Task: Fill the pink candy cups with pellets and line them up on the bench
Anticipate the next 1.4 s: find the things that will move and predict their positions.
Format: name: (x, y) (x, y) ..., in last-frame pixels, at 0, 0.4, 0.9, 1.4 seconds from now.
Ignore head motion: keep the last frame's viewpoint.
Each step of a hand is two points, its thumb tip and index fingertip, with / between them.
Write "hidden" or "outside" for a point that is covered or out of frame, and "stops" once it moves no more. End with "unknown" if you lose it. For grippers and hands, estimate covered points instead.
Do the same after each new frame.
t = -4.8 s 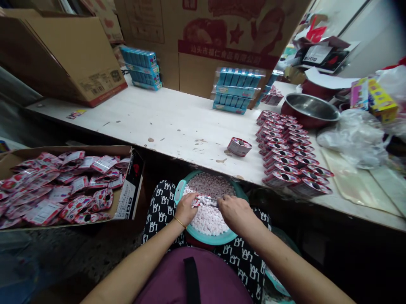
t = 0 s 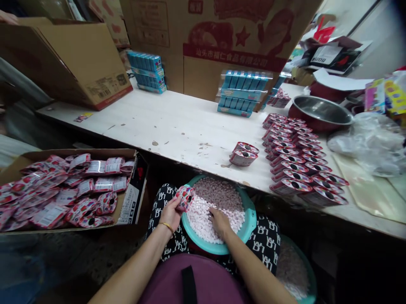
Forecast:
pink candy cup: (184, 198) (189, 200) (197, 205) (199, 201)
narrow metal scoop: (211, 211) (213, 206) (216, 205) (231, 203)
left hand: (183, 198)/(183, 195) (188, 200)/(189, 197) (197, 203)/(196, 200) (197, 201)/(200, 200)
right hand: (215, 219)/(211, 213) (223, 213)/(219, 207) (231, 211)/(228, 211) (244, 211)/(240, 203)

